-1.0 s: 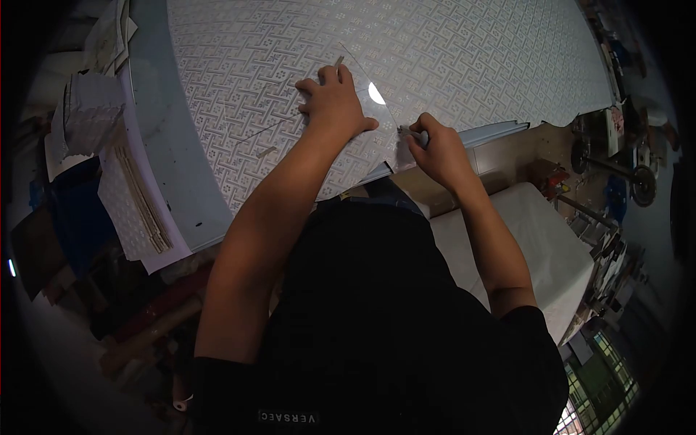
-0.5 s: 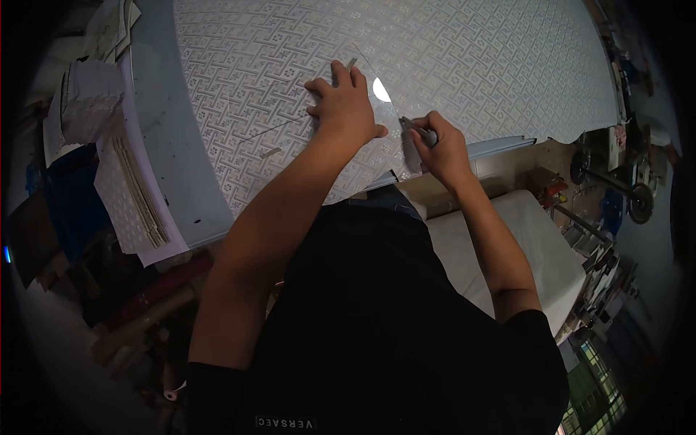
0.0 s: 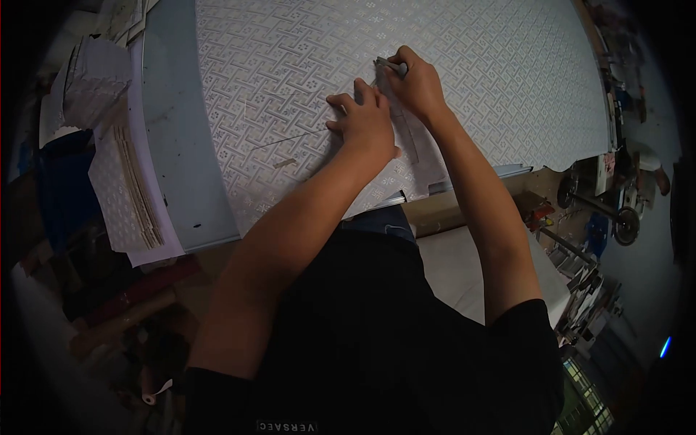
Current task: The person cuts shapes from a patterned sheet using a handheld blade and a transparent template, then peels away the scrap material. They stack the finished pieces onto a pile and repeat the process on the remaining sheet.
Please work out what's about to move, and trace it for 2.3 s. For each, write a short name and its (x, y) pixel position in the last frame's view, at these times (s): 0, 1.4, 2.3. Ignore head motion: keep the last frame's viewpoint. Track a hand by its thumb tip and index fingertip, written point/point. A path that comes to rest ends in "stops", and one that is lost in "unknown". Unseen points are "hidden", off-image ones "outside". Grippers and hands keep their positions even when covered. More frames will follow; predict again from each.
handheld cutting blade: (391, 66) (346, 64) (284, 83)
left hand: (394, 151)/(374, 89) (354, 127)/(312, 98) (342, 124)/(279, 108)
right hand: (385, 70)/(393, 62) (351, 75)/(341, 70) (282, 93)/(280, 82)

